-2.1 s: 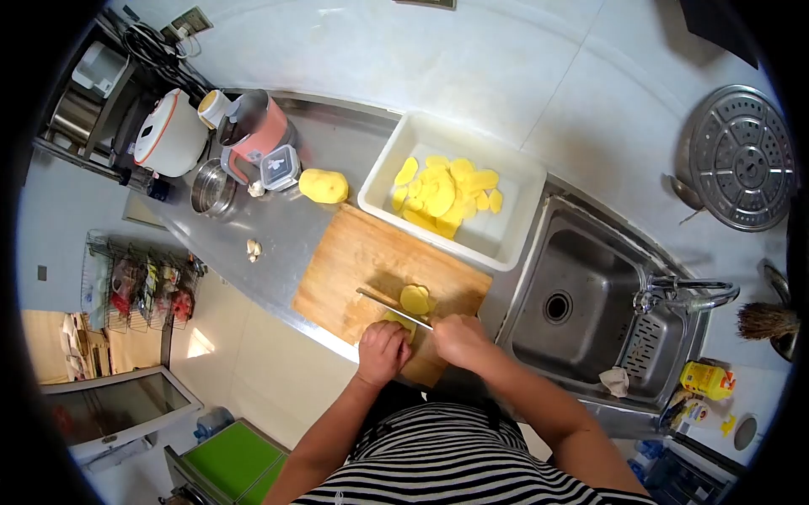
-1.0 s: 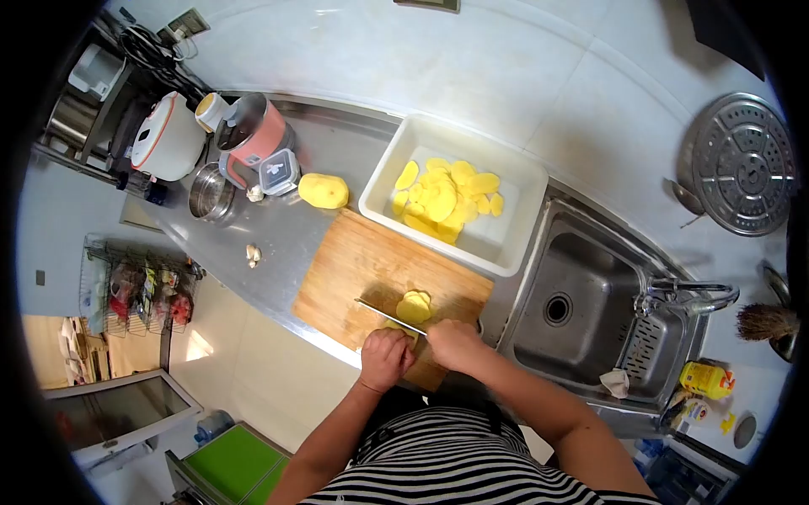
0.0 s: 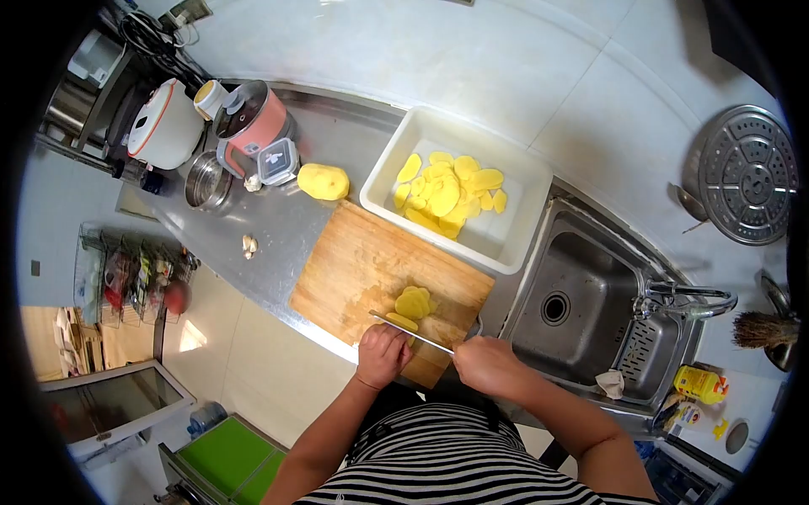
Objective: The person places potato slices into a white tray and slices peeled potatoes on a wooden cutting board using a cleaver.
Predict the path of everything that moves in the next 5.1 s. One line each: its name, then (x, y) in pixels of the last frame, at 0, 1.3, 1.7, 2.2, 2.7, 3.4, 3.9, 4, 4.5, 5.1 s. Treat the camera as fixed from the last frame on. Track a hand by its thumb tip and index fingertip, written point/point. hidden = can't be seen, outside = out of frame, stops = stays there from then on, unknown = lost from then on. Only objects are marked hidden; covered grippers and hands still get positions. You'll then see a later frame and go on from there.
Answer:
steel cleaver: (413, 333) (409, 332) (390, 319) (416, 324) (405, 330) (405, 327) (409, 334) (404, 331) (404, 331) (394, 319)
right hand: (459, 361)/(466, 363) (455, 360)/(464, 364) (437, 347)/(439, 346) (441, 344)/(454, 349) (450, 358)/(459, 361) (442, 351)/(455, 354) (460, 365)/(465, 365) (453, 361)/(458, 362) (454, 362)/(454, 363) (436, 351)/(440, 349)

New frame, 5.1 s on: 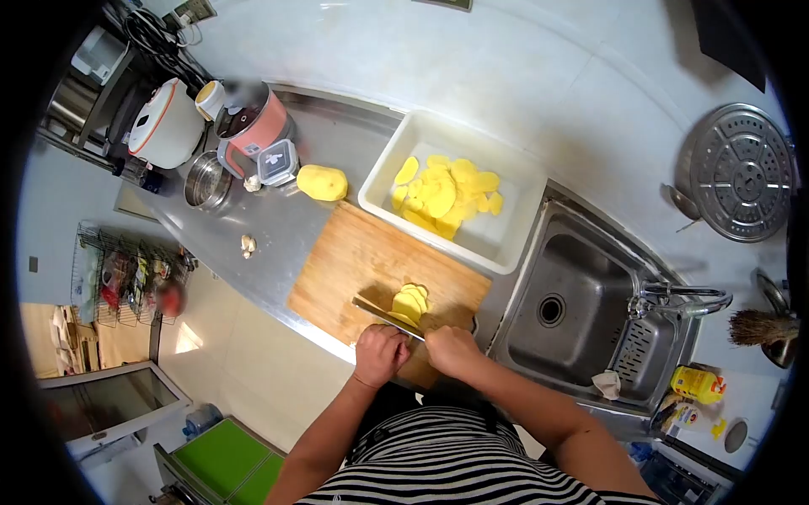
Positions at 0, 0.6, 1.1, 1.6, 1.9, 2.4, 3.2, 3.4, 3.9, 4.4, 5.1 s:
steel cleaver: (391, 318) (407, 336) (404, 334) (410, 338) (393, 330) (381, 322) (391, 317) (403, 337) (405, 325) (404, 337) (398, 331)
right hand: (432, 350)/(436, 348) (447, 364)/(461, 364) (453, 366)/(456, 366) (459, 367)/(463, 368) (443, 361)/(446, 361) (434, 354)/(435, 355) (433, 346)/(437, 345) (447, 363)/(452, 363) (451, 357)/(454, 358) (453, 368)/(456, 366) (442, 360)/(446, 361)

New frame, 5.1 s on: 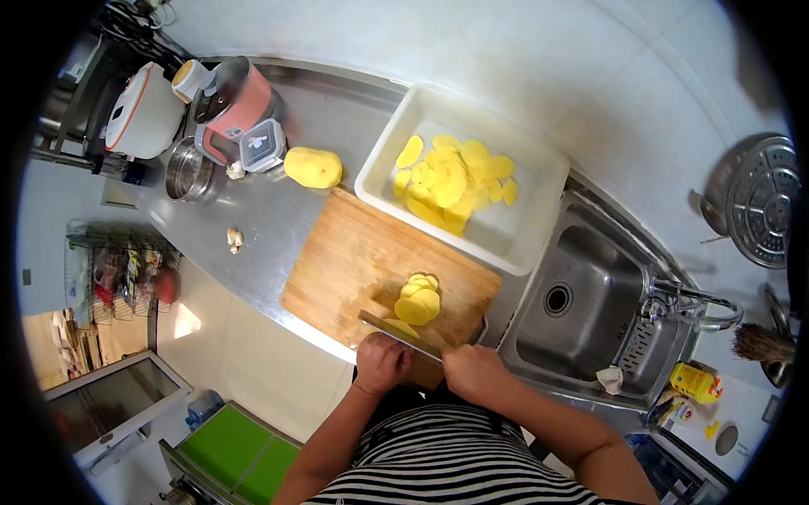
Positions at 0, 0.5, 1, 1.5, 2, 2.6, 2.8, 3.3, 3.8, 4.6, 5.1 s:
steel cleaver: (402, 336) (398, 326) (412, 349) (394, 337) (381, 322) (412, 351) (392, 338) (401, 339) (388, 325) (477, 314) (488, 332)
partly sliced peeled potato: (397, 336) (397, 337) (395, 336) (397, 335) (395, 338) (394, 338) (396, 338) (395, 337) (396, 341) (408, 370) (408, 370)
left hand: (405, 350)/(406, 346) (405, 350)/(405, 345) (406, 349)/(406, 338) (405, 349)/(405, 340) (408, 349)/(405, 347) (406, 350)/(405, 339) (405, 350)/(405, 342) (404, 348)/(402, 346) (404, 351)/(403, 349) (428, 324)/(420, 275) (430, 331)/(433, 295)
right hand: (450, 368)/(454, 368) (438, 355)/(446, 354) (468, 383)/(470, 377) (444, 369)/(447, 369) (427, 353)/(431, 348) (467, 383)/(469, 380) (444, 373)/(447, 370) (446, 370)/(450, 369) (434, 356)/(437, 354) (506, 361)/(507, 357) (512, 379)/(510, 375)

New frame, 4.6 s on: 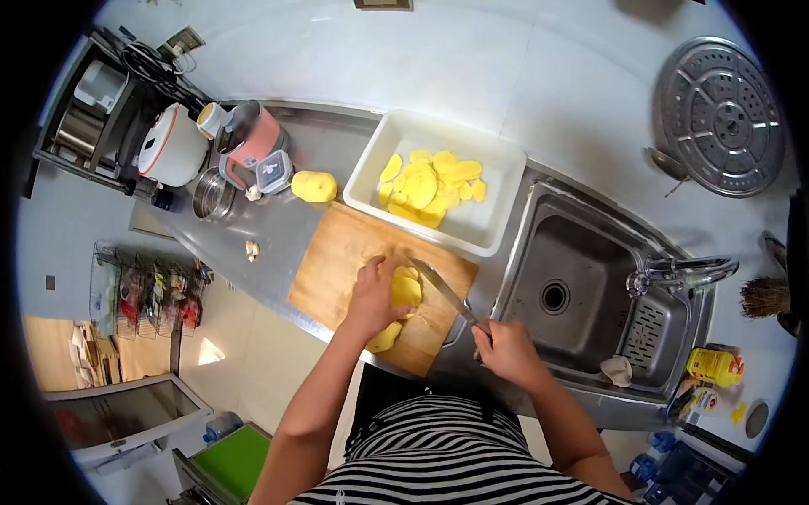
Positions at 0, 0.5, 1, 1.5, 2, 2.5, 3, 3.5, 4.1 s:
steel cleaver: (445, 289) (459, 308) (471, 295) (472, 294) (468, 290) (478, 293) (475, 293) (387, 321) (392, 329)
partly sliced peeled potato: (384, 337) (384, 337) (384, 337) (384, 337) (384, 337) (384, 337) (384, 337) (368, 332) (376, 319)
stack of potato slices: (404, 289) (407, 292) (397, 267) (420, 186) stops
left hand: (408, 306)/(396, 261) (413, 316)/(414, 284) (417, 268)/(402, 248) (374, 177)/(379, 179) (411, 299)/(417, 280) (411, 305)/(414, 296) (386, 230)/(383, 222) (387, 341)/(385, 335) (392, 340)/(386, 330)
right hand: (476, 332)/(479, 331) (487, 352)/(488, 352) (488, 338)/(493, 343) (486, 339)/(493, 346) (484, 333)/(488, 338) (488, 336)/(493, 342) (485, 339)/(493, 343) (431, 351)/(427, 338) (435, 359)/(432, 344)

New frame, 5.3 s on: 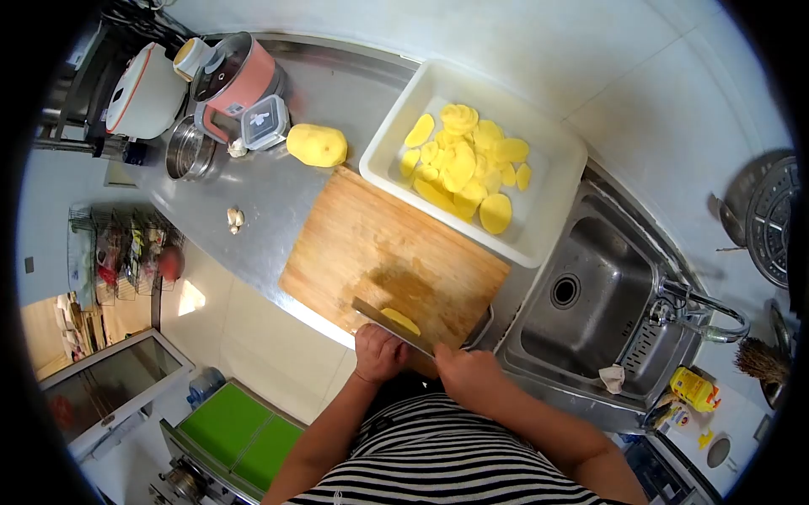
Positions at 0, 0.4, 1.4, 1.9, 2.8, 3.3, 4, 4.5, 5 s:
steel cleaver: (396, 327) (400, 324) (408, 338) (394, 320) (404, 337) (395, 331) (397, 315) (416, 345) (414, 346)
right hand: (442, 366)/(445, 361) (443, 361)/(448, 358) (452, 378)/(460, 373) (438, 359)/(441, 355) (446, 375)/(449, 363) (445, 369)/(446, 363) (437, 354)/(440, 349) (457, 381)/(459, 370) (461, 384)/(461, 373)

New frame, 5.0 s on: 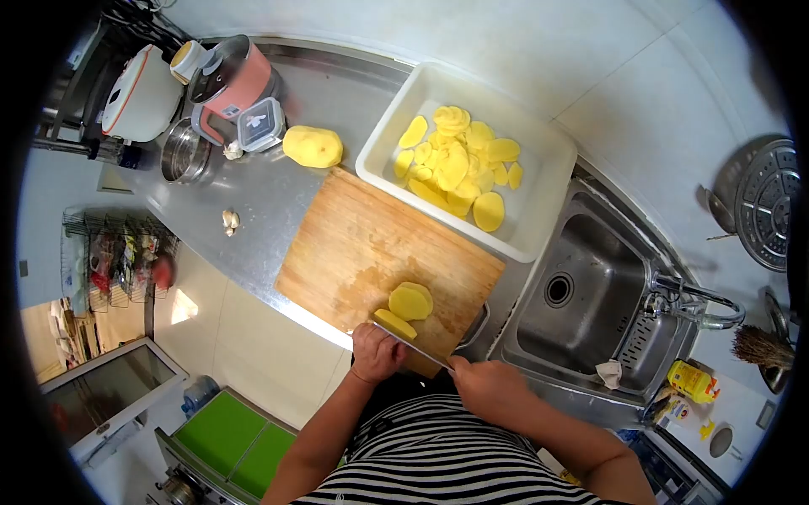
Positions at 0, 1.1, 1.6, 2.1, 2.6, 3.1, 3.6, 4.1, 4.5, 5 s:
steel cleaver: (412, 343) (387, 314) (403, 338) (395, 330) (411, 331) (406, 335) (404, 340) (390, 327) (398, 330) (395, 314)
right hand: (461, 380)/(460, 369) (431, 353)/(432, 348) (448, 376)/(441, 357) (437, 368)/(440, 361) (448, 366)/(451, 360) (441, 364)/(439, 349) (448, 378)/(444, 364) (434, 365)/(433, 355) (436, 366)/(440, 360) (427, 348)/(436, 346)

